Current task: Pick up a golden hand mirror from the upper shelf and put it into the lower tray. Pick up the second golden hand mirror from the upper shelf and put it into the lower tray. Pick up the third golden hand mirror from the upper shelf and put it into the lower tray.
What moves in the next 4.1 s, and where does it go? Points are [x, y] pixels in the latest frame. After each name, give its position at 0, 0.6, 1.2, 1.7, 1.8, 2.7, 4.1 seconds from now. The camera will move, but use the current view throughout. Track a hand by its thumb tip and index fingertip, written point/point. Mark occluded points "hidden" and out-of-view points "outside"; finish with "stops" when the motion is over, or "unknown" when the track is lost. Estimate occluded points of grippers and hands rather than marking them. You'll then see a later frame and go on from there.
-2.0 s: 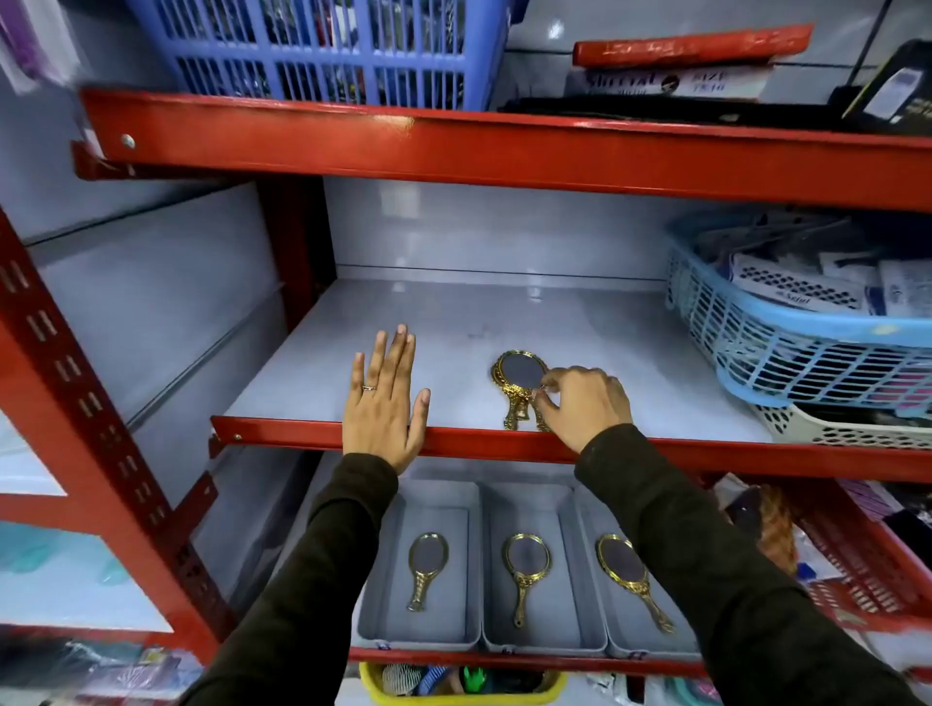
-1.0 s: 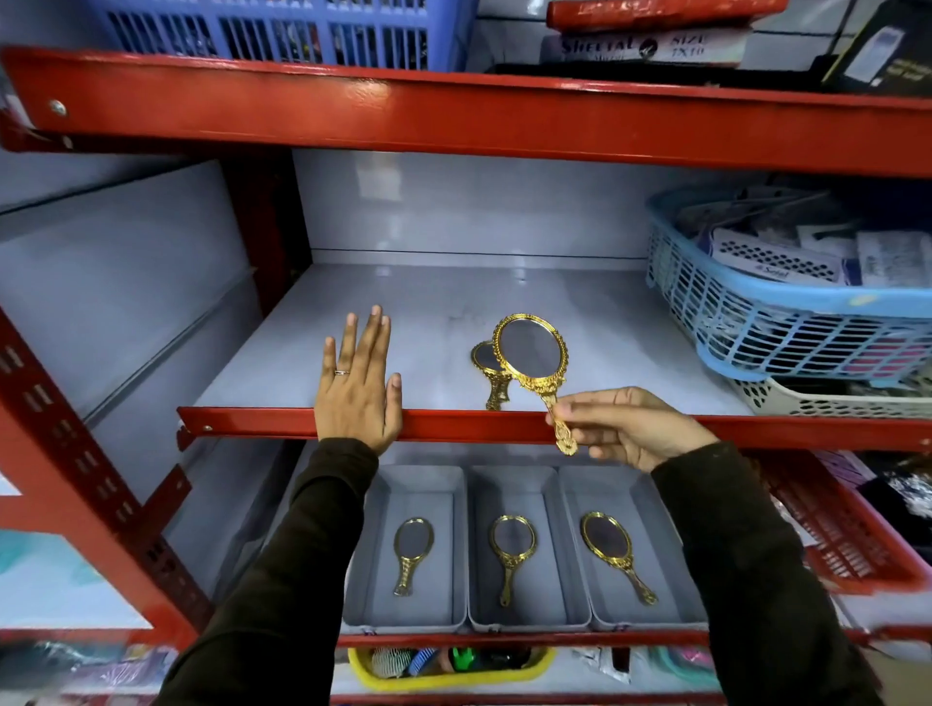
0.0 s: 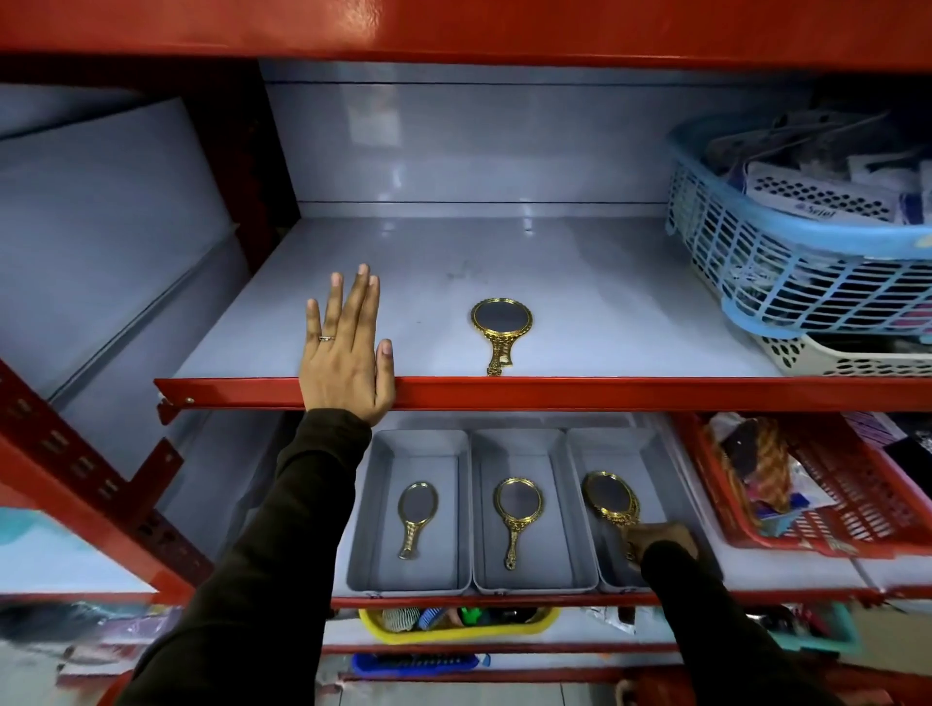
round golden hand mirror: [501, 325] [501, 325] [508, 323] [510, 329] [507, 397] [518, 504] [519, 503]
small golden hand mirror: hidden hidden hidden hidden [504, 326] [504, 326] [490, 345]
right hand: [639, 521]/[637, 537] [541, 365]/[549, 369] [499, 355]/[517, 346] [527, 398]/[518, 394] [535, 464]/[524, 459] [529, 528]/[532, 531] [520, 392]/[513, 378]

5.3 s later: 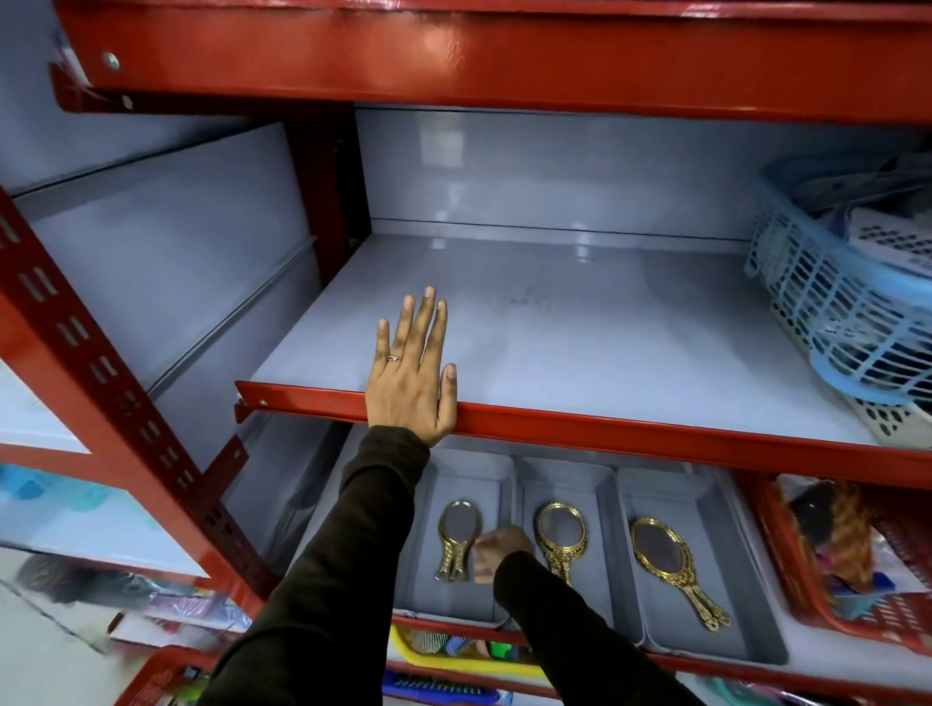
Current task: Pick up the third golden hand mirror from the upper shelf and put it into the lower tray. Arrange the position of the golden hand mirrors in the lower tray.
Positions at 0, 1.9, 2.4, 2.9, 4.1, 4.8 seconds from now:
left hand: [447, 361]/[432, 304] [683, 553]/[678, 565] [671, 544]/[673, 557] [672, 544]/[671, 563] [678, 518]/[679, 531] [677, 518]/[691, 549]
right hand: [484, 542]/[479, 551] [717, 557]/[687, 581] [695, 579]/[679, 587] [689, 606]/[675, 590] [709, 568]/[682, 553] [699, 562]/[679, 553]

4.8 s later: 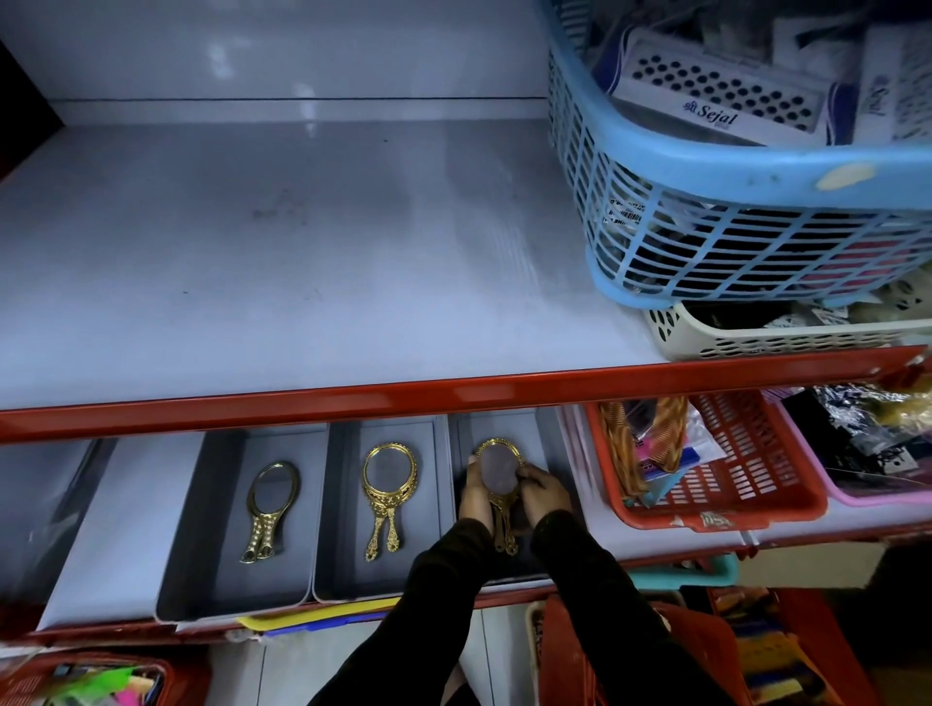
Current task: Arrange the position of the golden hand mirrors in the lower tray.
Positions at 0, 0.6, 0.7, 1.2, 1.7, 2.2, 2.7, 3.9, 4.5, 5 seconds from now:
left hand: [478, 454]/[503, 477] [480, 464]/[501, 476] [480, 462]/[503, 472] [478, 460]/[497, 472] [474, 469]/[477, 485] [475, 479]/[494, 502] [477, 478]/[495, 500] [324, 484]/[351, 500] [333, 489]/[374, 503] [330, 492]/[379, 507]
right hand: [521, 481]/[505, 474] [521, 483]/[507, 472] [521, 484]/[509, 470] [518, 485]/[509, 472] [541, 507]/[530, 507] [514, 526]/[516, 525] [509, 529]/[504, 525] [404, 490]/[405, 515] [388, 513]/[389, 530] [394, 511]/[391, 534]

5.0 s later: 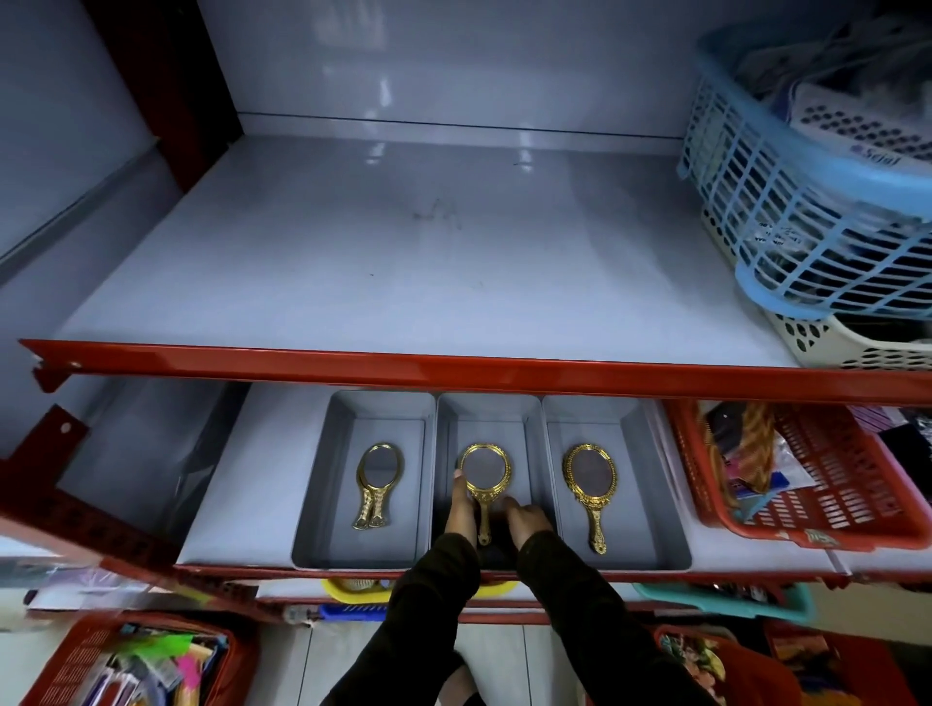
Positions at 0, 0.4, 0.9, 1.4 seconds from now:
left hand: [455, 467]/[487, 491] [389, 457]/[417, 468] [319, 452]/[340, 479] [329, 457]/[370, 480]
right hand: [502, 495]/[494, 518] [489, 471]/[470, 492] [391, 453]/[387, 487] [381, 470]/[365, 492]

